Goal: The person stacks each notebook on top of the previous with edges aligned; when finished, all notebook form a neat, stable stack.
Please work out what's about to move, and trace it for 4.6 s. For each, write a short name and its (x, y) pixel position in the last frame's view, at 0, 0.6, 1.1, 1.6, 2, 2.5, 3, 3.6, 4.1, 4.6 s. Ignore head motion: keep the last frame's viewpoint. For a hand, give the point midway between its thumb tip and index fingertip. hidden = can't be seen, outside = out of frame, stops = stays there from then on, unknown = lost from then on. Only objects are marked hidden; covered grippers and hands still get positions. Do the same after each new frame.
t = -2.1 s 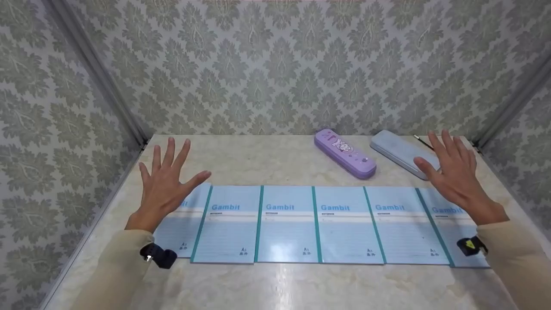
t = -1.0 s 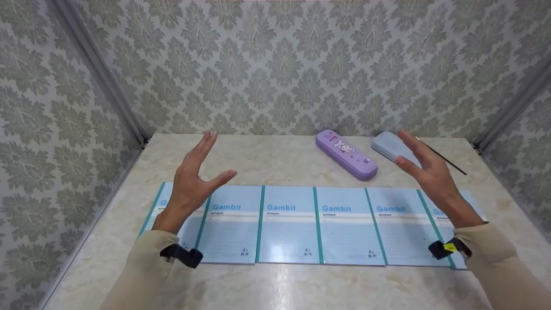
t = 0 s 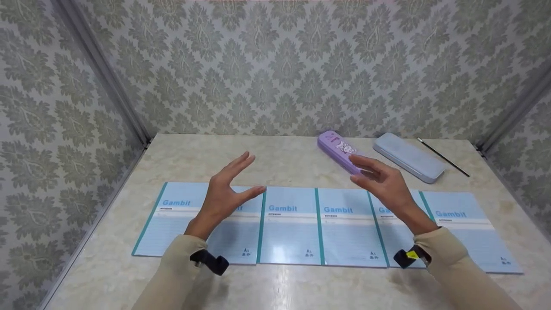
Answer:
light blue Gambit notebook: (289, 224) (289, 224) (289, 224) (289, 224) (289, 224) (290, 225) (290, 230) (289, 237) stops
left hand: (254, 171) (265, 185) (267, 196) (267, 206) (267, 210) (268, 210) (267, 215) (267, 221) (267, 226) (263, 243)
right hand: (347, 166) (325, 182) (311, 195) (306, 206) (306, 211) (305, 213) (305, 218) (306, 224) (306, 228) (312, 236)

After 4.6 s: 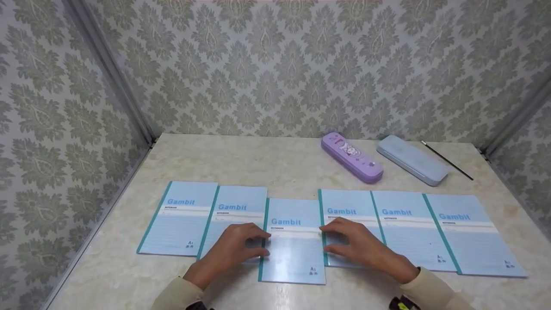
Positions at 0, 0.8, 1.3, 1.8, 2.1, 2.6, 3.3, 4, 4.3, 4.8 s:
light blue Gambit notebook: (293, 239) (293, 239) (293, 240) (294, 239) (293, 239) (294, 236) (294, 231) (300, 222) (307, 216) (319, 212)
left hand: (266, 243) (260, 268) (258, 270) (259, 270) (261, 265) (263, 253) (262, 240) (269, 239) (275, 235) (288, 233)
right hand: (316, 237) (314, 264) (313, 267) (313, 268) (313, 267) (315, 263) (315, 248) (323, 241) (329, 236) (342, 233)

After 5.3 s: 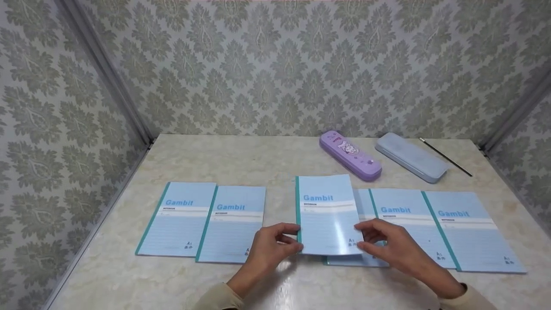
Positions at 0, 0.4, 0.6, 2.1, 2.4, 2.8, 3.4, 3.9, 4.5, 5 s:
light blue Gambit notebook: (328, 214) (333, 217) (335, 218) (350, 224) (351, 225) (350, 225) (351, 225) (350, 224) (346, 224) (343, 225)
left hand: (297, 236) (302, 240) (304, 241) (321, 245) (322, 246) (322, 244) (319, 240) (320, 237) (316, 239) (315, 245)
right hand: (349, 234) (355, 236) (356, 237) (371, 246) (370, 248) (370, 247) (370, 247) (370, 247) (366, 249) (362, 253)

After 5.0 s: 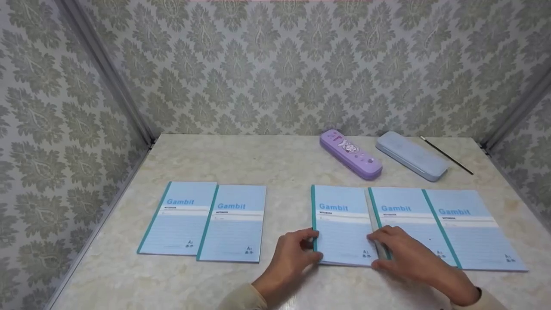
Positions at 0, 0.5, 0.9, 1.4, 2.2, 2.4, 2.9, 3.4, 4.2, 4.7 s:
light blue Gambit notebook: (343, 224) (343, 224) (341, 224) (332, 219) (320, 205) (318, 202) (315, 196) stops
left hand: (316, 243) (316, 253) (314, 251) (304, 243) (292, 230) (291, 227) (289, 220) (288, 218) (247, 212) (218, 220)
right hand: (362, 251) (365, 255) (362, 254) (354, 245) (341, 229) (339, 225) (336, 218) (333, 217) (290, 223) (263, 235)

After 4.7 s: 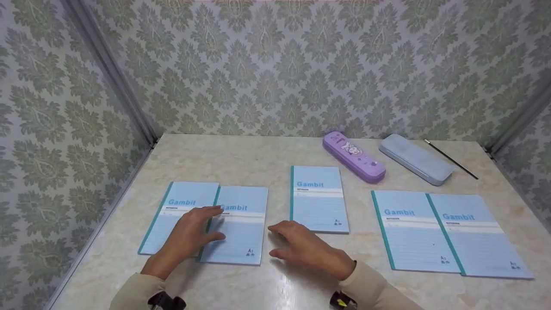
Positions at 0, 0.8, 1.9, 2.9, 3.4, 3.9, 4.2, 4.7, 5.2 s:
light blue Gambit notebook: (235, 224) (236, 224) (242, 222) (242, 221) (243, 219) (248, 217) (258, 212) (278, 205) (296, 198)
left hand: (220, 222) (213, 232) (217, 228) (212, 224) (211, 221) (217, 222) (226, 225) (245, 218) (264, 211)
right hand: (265, 238) (260, 240) (263, 242) (262, 237) (265, 226) (269, 225) (279, 221) (298, 216) (316, 210)

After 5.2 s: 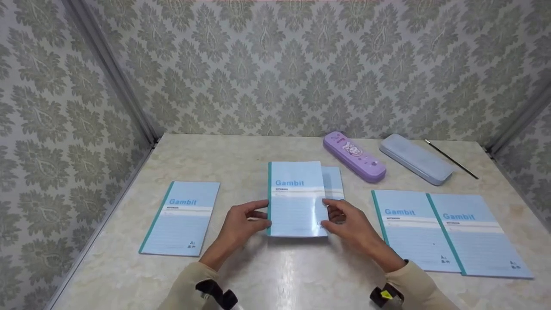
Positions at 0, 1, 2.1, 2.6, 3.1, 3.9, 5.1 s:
light blue Gambit notebook: (297, 198) (318, 192) (319, 195) stops
left hand: (265, 210) (287, 204) (289, 212) (288, 221) (288, 220) (288, 220) (230, 207)
right hand: (317, 210) (336, 204) (337, 211) (339, 220) (338, 221) (338, 216) (291, 209)

